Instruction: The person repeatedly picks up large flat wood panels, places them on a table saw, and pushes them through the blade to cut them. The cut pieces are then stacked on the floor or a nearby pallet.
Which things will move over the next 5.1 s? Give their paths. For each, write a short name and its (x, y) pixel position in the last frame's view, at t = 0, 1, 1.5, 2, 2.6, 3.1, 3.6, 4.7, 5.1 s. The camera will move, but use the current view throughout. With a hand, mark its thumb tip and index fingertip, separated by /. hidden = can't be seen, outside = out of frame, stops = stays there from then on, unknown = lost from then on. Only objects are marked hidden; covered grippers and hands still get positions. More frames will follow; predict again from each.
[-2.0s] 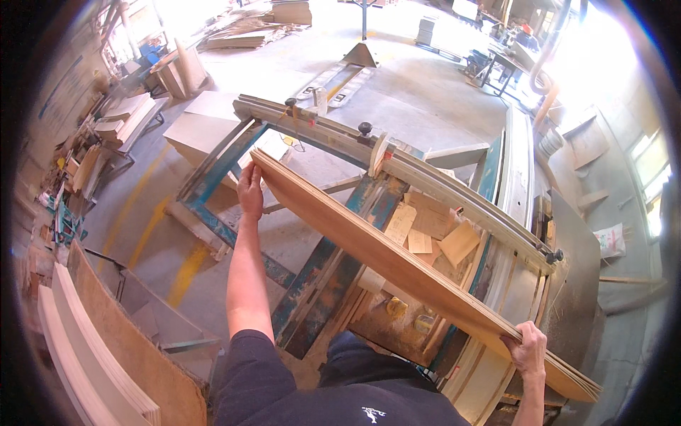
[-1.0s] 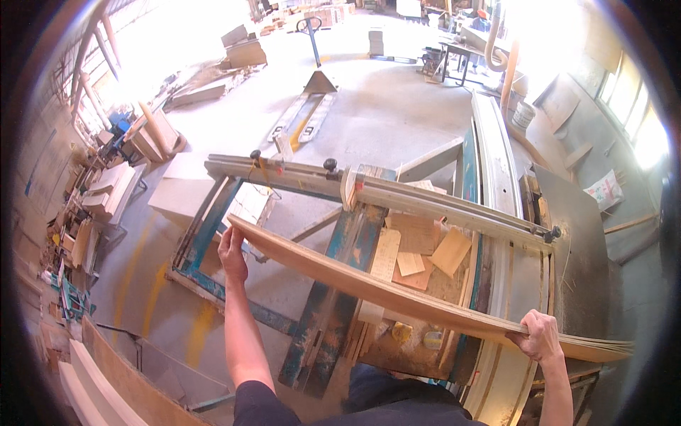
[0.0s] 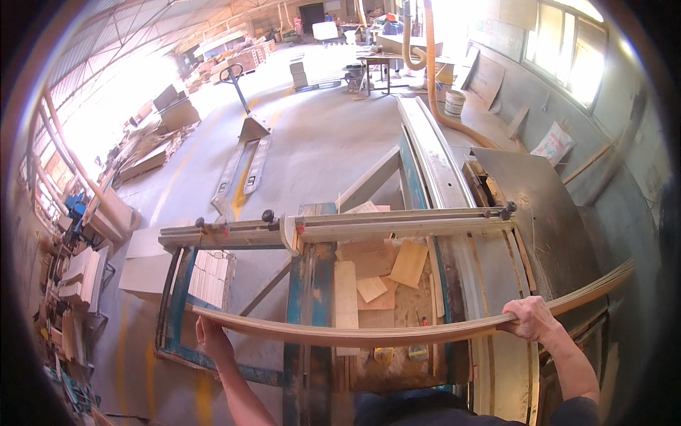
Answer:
stack of long thin wood panels: (383, 337) (391, 333) (377, 327) (387, 330) (427, 329) (461, 334) (463, 336) (479, 277) (473, 271)
left hand: (199, 318)/(204, 311) (224, 319)/(229, 318) (231, 314)/(239, 315) (228, 316)/(234, 308) (213, 320)/(224, 308) (221, 300)/(222, 306) (221, 313)/(222, 328) (235, 354)/(244, 351) (232, 360)/(237, 355)
right hand: (497, 328)/(510, 317) (519, 324)/(533, 311) (514, 325)/(534, 312) (516, 328)/(533, 313) (517, 327)/(530, 318) (513, 319)/(521, 316) (515, 317)/(518, 318) (492, 277)/(499, 278) (489, 277)/(496, 281)

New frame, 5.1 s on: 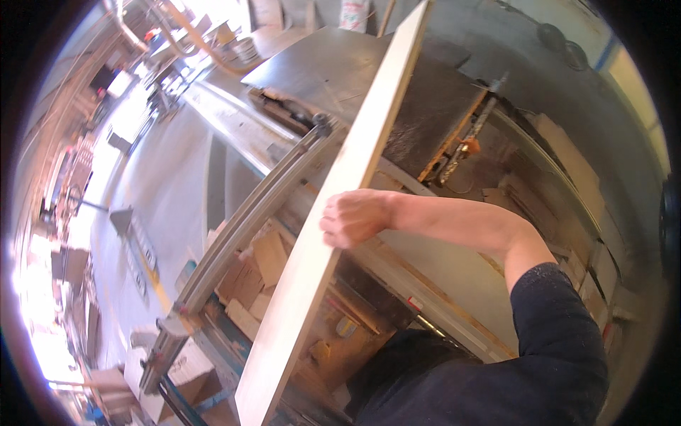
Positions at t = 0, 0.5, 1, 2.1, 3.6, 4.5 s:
stack of long thin wood panels: (328, 218) (333, 243) (335, 253) (336, 255) (302, 244) (349, 198)
left hand: outside outside/(249, 418) (278, 403)/(274, 397) (285, 407)/(289, 400) (245, 359)/(250, 355) (323, 295)/(310, 271)
right hand: (332, 232)/(343, 230) (379, 233)/(382, 231) (372, 221)/(364, 209) (313, 199)/(308, 191) (373, 243)/(357, 230) (408, 202)/(394, 191)

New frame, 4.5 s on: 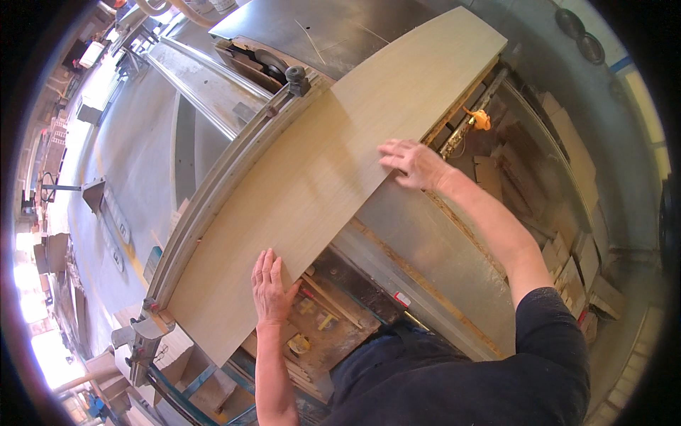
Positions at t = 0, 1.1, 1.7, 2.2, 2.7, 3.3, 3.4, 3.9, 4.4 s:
stack of long thin wood panels: (325, 170) (316, 171) (297, 196) (298, 189) (310, 182) stops
left hand: (295, 283)/(279, 258) (297, 284)/(277, 259) (302, 278)/(281, 255) (299, 282)/(282, 261) (207, 327)/(195, 331) (198, 336)/(201, 339) stops
right hand: (396, 176)/(380, 162) (388, 182)/(372, 157) (360, 210)/(349, 187) (357, 213)/(352, 187) stops

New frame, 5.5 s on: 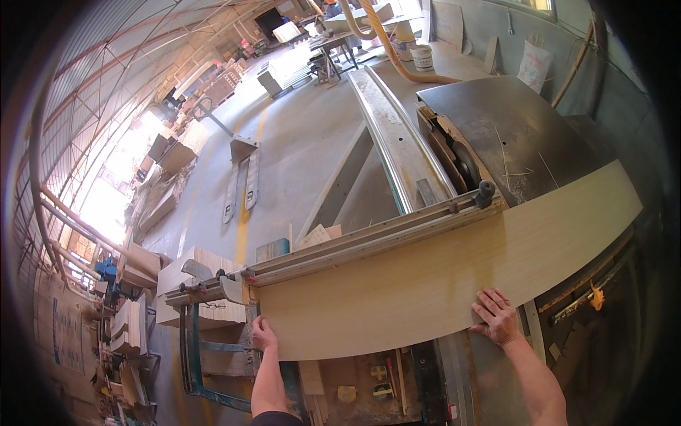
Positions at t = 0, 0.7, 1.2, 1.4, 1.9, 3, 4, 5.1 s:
stack of long thin wood panels: (447, 283) (454, 279) (444, 285) (432, 287) (458, 279) (479, 258) (474, 259) (468, 266)
saw sliding table with crosscut fence: (353, 300) (353, 300) (353, 300) (353, 300) (366, 291) (384, 276) (387, 274) (383, 278)
left hand: (263, 318)/(259, 316) (272, 314)/(261, 312) (367, 355)/(369, 325) (366, 354)/(369, 327) (356, 355)/(360, 335) (483, 336)/(475, 282) (480, 316)/(467, 278) (482, 316)/(468, 279)
right hand: (468, 329)/(477, 306) (470, 328)/(476, 305) (472, 327)/(478, 303) (472, 326)/(480, 301) (471, 327)/(478, 304) (476, 315)/(474, 296) (562, 264)/(552, 245) (566, 266)/(551, 248)

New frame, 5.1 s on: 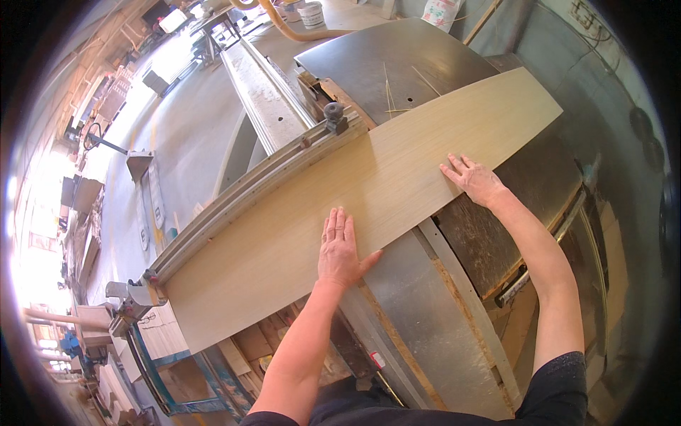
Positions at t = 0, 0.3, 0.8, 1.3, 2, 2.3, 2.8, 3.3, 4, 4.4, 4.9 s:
stack of long thin wood panels: (346, 202) (345, 201) (346, 201) (347, 202) (347, 201) (348, 202) (340, 205) (336, 211) (296, 233) (301, 229) (299, 239)
stack of short wood panel offcuts: hidden hidden hidden hidden hidden hidden hidden hidden (490, 131) (500, 144) (512, 157)
saw sliding table with crosscut fence: (261, 240) (262, 240) (261, 241) (263, 241) (264, 240) (265, 241) (266, 241) (267, 242) (264, 243) (268, 244) (260, 253)
left hand: (377, 251)/(347, 216) (379, 251)/(347, 215) (379, 250)/(348, 215) (379, 250)/(349, 215) (378, 249)/(349, 215) (378, 249)/(350, 215) (380, 251)/(384, 233) stops
right hand: (468, 179)/(444, 164) (468, 178)/(444, 164) (468, 178)/(445, 164) (469, 178)/(445, 164) (471, 178)/(447, 163) (469, 178)/(446, 164) (476, 186)/(445, 183) (478, 186)/(446, 181) (488, 183)/(457, 175) (493, 200)/(473, 190) (430, 160)/(436, 133)

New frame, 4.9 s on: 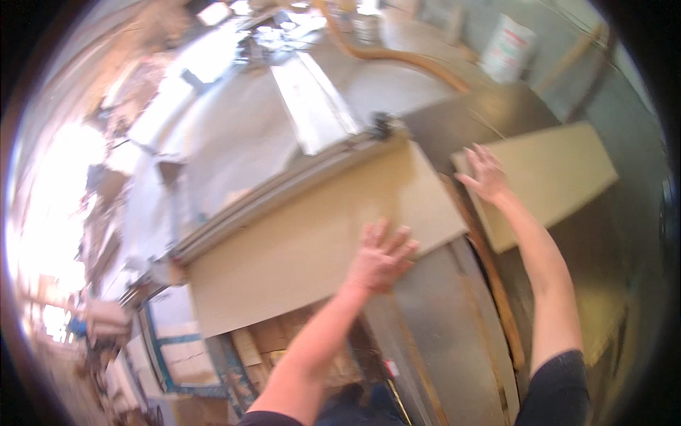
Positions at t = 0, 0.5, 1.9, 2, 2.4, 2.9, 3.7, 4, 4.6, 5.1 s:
stack of long thin wood panels: (330, 240) (312, 243) (285, 279) (280, 301) (257, 337) (218, 368) (189, 372) (186, 374) (190, 377) (183, 382)
stack of short wood panel offcuts: (541, 179) (551, 186) (563, 186) stops
saw sliding table with crosscut fence: (287, 250) (276, 269) stops
left hand: (408, 264)/(412, 243) (330, 300)/(329, 297) (240, 335)/(244, 327) (237, 355)/(240, 345) (242, 394)/(238, 387) (200, 393)/(202, 388) (199, 394)/(205, 387) (203, 396)/(212, 389) (211, 382)/(218, 382) (210, 386)/(211, 385)
right hand: (463, 176)/(471, 149) (481, 184)/(488, 159) (583, 340)/(573, 313) (567, 353)/(533, 337) (490, 384)/(458, 371) (319, 397)/(322, 403) (233, 384)/(247, 389) (239, 401)/(255, 408) (331, 424)/outside outside

